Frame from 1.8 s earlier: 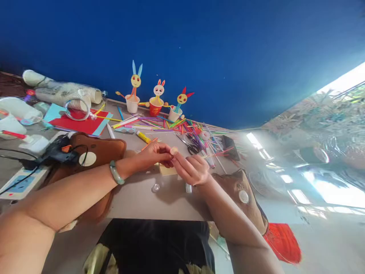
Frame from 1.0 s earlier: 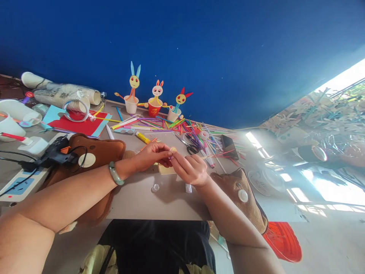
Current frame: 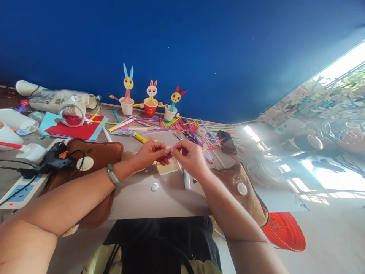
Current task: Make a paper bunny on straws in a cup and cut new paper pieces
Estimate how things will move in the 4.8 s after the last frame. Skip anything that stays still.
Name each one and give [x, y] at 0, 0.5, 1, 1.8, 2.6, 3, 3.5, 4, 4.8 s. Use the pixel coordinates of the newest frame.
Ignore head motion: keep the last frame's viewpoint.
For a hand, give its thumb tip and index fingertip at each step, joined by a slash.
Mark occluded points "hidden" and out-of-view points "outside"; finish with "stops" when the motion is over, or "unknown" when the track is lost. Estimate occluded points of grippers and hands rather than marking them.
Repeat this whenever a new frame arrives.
red-eared paper bunny on purple straws in a white cup: [168, 164] [168, 164] [168, 165] [169, 164] [169, 151] [176, 141] [177, 141] [177, 141] [175, 145]
white glue stick: [187, 180] [187, 180] [187, 180] [187, 180] [187, 180] [183, 176] [175, 175] [168, 174] [158, 174]
left hand: [173, 148]/[169, 154] [173, 151]/[167, 155] [174, 152]/[169, 157] [173, 150]/[169, 154] [168, 143]/[167, 148] [171, 161]/[172, 151] [168, 141]/[166, 141] [165, 136]/[163, 140] [159, 130]/[162, 136]
right hand: [171, 148]/[174, 153] [170, 149]/[173, 154] [168, 149]/[171, 152] [173, 143]/[172, 142] [174, 159]/[175, 161] [181, 152]/[179, 155] [179, 152]/[178, 154] stops

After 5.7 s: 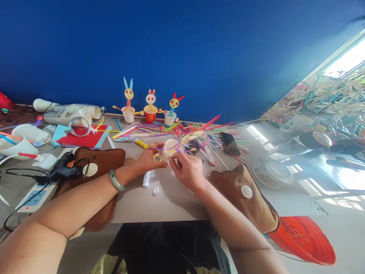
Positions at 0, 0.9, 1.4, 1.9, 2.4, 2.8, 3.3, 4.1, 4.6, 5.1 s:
red-eared paper bunny on purple straws in a white cup: [171, 148] [166, 143] [167, 146] stops
left hand: [169, 164]/[167, 146] [166, 153]/[168, 150] [168, 157]/[167, 155] [167, 156]/[168, 153] [169, 156]/[167, 155] [168, 156]/[167, 156] [168, 157]/[166, 157] [166, 157]/[167, 155] [168, 158]/[169, 154] [169, 157]/[170, 151]
right hand: [171, 157]/[172, 160] [190, 141]/[189, 140] [190, 140]/[190, 144] [188, 142]/[188, 142] [190, 140]/[188, 145] [188, 142]/[186, 143] [190, 140]/[189, 147] [187, 142]/[186, 144] [189, 142]/[188, 150] [183, 144]/[185, 137]

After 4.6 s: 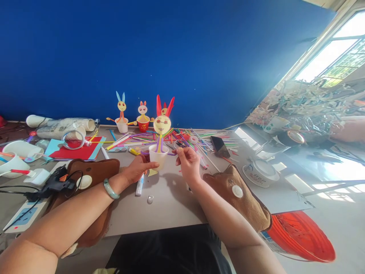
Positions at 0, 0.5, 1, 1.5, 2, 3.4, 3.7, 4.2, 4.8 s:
left hand: [160, 164]/[161, 160] [161, 163]/[162, 158] [158, 162]/[160, 159] [160, 163]/[156, 166] [160, 163]/[154, 167] [160, 164]/[158, 165] [161, 162]/[153, 167] [159, 162]/[154, 166] [160, 163]/[151, 167]
right hand: [178, 148]/[179, 155] [173, 149]/[176, 143] [177, 147]/[178, 152] [176, 149]/[176, 149] [177, 147]/[177, 152] [177, 148]/[179, 152] [175, 148]/[176, 150] [178, 146]/[176, 150] [178, 147]/[178, 152]

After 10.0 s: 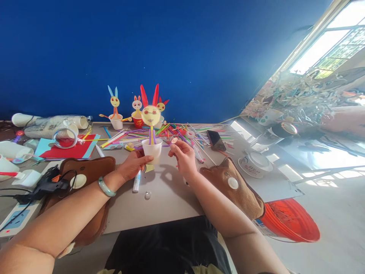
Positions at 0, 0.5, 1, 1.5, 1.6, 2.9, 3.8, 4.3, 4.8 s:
red-eared paper bunny on purple straws in a white cup: [152, 147] [155, 149] [152, 147] [154, 148] [154, 149] [155, 149] [153, 148] [162, 144] [161, 144]
left hand: [155, 156]/[149, 162] [160, 163]/[154, 149] [158, 159]/[147, 165] [157, 161]/[147, 167] [158, 162]/[149, 165] [158, 164]/[156, 154] [157, 159]/[155, 156] [149, 149]/[148, 144] [142, 140]/[141, 141]
right hand: [171, 144]/[172, 142] [165, 151]/[167, 143] [172, 147]/[172, 143] [174, 142]/[176, 148] [174, 142]/[177, 150] [175, 143]/[177, 149] [152, 164]/[158, 153] [157, 157]/[162, 149] [158, 158]/[163, 151]

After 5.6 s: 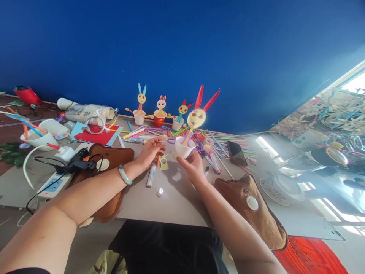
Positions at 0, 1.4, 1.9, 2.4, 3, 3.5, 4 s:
red-eared paper bunny on purple straws in a white cup: [184, 145] [166, 133] [119, 118] [122, 117] stops
left hand: [167, 141]/[164, 142] [171, 160]/[169, 152] [176, 170]/[174, 155] [176, 171]/[173, 156] [176, 173]/[174, 160] stops
right hand: [177, 156]/[183, 151] [162, 144]/[164, 142] [121, 131]/[124, 123] unknown

